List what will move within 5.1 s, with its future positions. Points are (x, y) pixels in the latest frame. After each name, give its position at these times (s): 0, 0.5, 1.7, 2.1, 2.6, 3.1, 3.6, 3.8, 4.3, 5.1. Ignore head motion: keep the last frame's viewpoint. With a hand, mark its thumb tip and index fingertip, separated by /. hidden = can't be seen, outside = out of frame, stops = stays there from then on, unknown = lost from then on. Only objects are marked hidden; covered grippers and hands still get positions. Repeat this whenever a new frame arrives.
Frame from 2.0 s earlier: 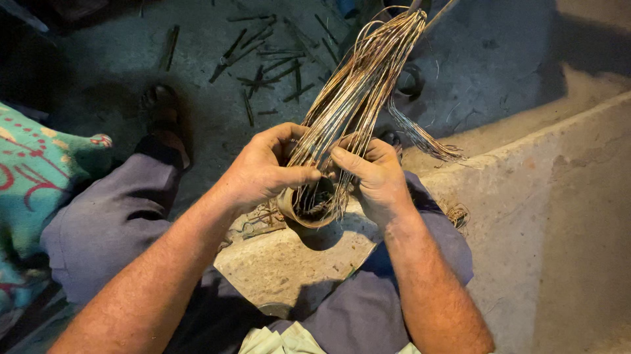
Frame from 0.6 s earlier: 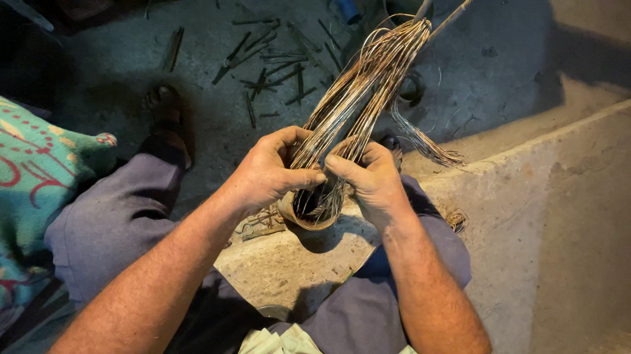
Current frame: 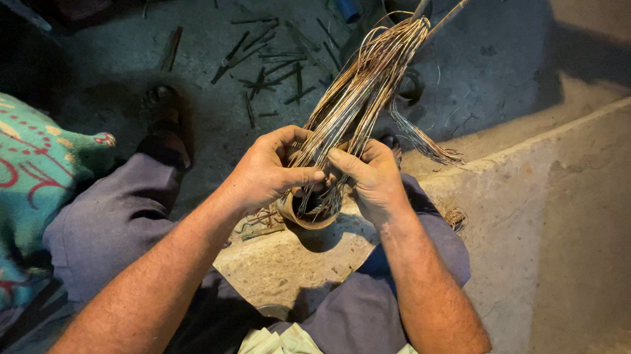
left hand: (321, 175)/(318, 145) (322, 177)/(318, 145) (325, 182)/(320, 147) (323, 181)/(319, 149) (318, 176)/(316, 145) (320, 176)/(316, 143) (323, 181)/(320, 148) (322, 182)/(320, 150) (318, 170)/(316, 162) (321, 181)/(315, 157)

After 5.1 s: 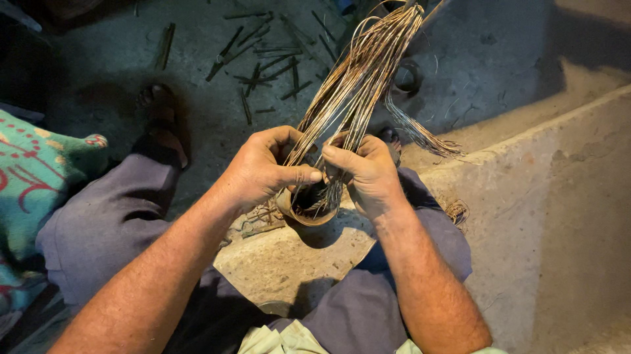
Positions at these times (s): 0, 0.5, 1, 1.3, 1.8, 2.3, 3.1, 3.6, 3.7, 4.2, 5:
left hand: (319, 176)/(312, 153) (317, 174)/(313, 154) (316, 172)/(312, 148) (319, 173)/(313, 153) (312, 154)/(314, 159) (311, 165)/(310, 157) (321, 179)/(316, 160) (315, 172)/(307, 158) (317, 174)/(308, 157) (312, 157)/(315, 154) (316, 174)/(309, 155)
right hand: (330, 149)/(326, 144) (330, 149)/(326, 145) (335, 153)/(334, 143) (330, 146)/(329, 142) (336, 121)/(333, 127) (344, 134)/(336, 131) (340, 138)/(336, 134) (351, 138)/(345, 132) (344, 133)/(336, 134) (352, 138)/(346, 136) (346, 135)/(339, 137)

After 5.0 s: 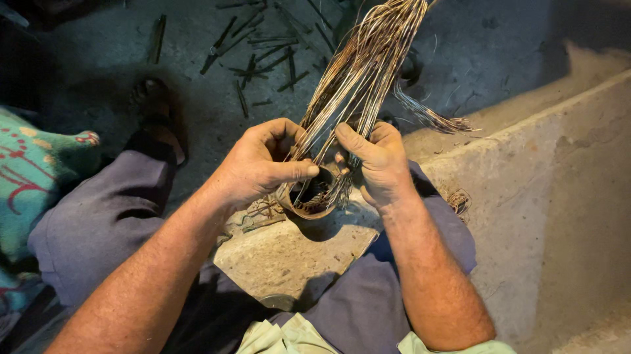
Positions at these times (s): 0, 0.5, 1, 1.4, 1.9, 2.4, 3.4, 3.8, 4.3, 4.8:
left hand: (314, 168)/(306, 148) (310, 163)/(304, 145) (314, 166)/(308, 144) (312, 162)/(306, 145) (311, 153)/(306, 149) (310, 153)/(311, 151) (310, 155)/(310, 150) stops
right hand: (343, 127)/(336, 129) (343, 124)/(331, 126) (344, 123)/(333, 126) (341, 137)/(337, 125) (336, 136)/(331, 131) (348, 132)/(337, 131) (336, 132)/(330, 132) (336, 134)/(330, 134) (335, 135)/(327, 131) (331, 140)/(327, 133)

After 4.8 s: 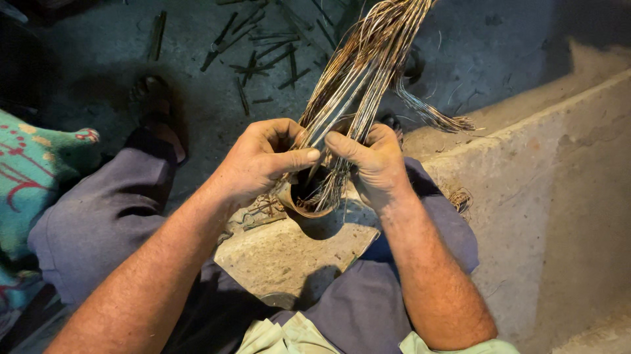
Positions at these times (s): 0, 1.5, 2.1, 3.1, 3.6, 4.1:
left hand: (316, 156)/(308, 150) (313, 163)/(315, 157) (313, 159)/(316, 159) (314, 158)/(317, 160) (311, 154)/(319, 155) (311, 148)/(315, 153)
right hand: (333, 137)/(329, 130) (345, 136)/(336, 135) (337, 144)/(329, 140) (332, 145)/(324, 143) (330, 147)/(323, 143) (322, 149)/(327, 141)

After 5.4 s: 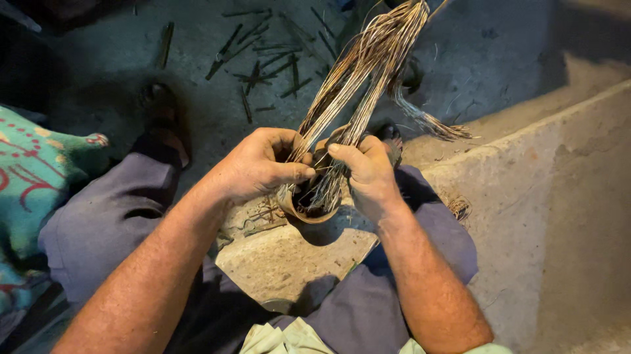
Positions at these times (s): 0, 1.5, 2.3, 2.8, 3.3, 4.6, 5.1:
left hand: (312, 173)/(310, 162) (330, 161)/(325, 137) (319, 142)/(316, 132) (320, 140)/(325, 140) (314, 146)/(314, 138) (319, 146)/(322, 145) (319, 148)/(319, 141)
right hand: (333, 146)/(320, 146) (335, 139)/(334, 127) (343, 118)/(341, 115) (341, 113)/(336, 117) (338, 122)/(334, 118) (327, 122)/(326, 121) (332, 129)/(328, 128)

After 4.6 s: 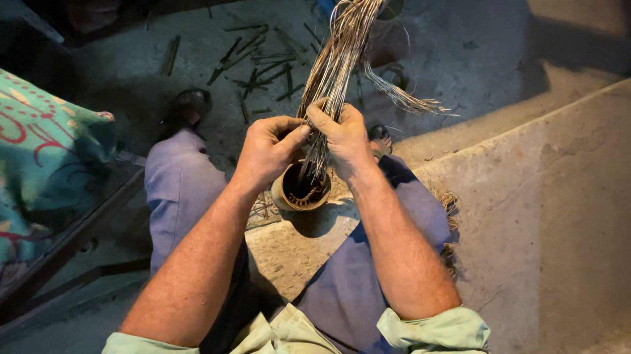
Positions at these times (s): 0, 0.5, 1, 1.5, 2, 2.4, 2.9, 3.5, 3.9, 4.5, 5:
left hand: (305, 131)/(309, 132) (306, 132)/(306, 128) (307, 132)/(310, 133) (307, 138)/(305, 134) (305, 136)/(305, 134) (308, 139)/(304, 133) (306, 137)/(304, 135) (309, 142)/(304, 138) (310, 143)/(301, 138) (305, 134)/(310, 139) (302, 134)/(306, 134)
right hand: (311, 107)/(311, 108) (316, 112)/(313, 113) (316, 112)/(313, 113) (316, 116)/(315, 113) (313, 123)/(311, 115) (318, 124)/(314, 118) (320, 126)/(315, 119) (316, 121)/(312, 119) (319, 131)/(312, 117) (314, 124)/(311, 119) (313, 125)/(311, 121)

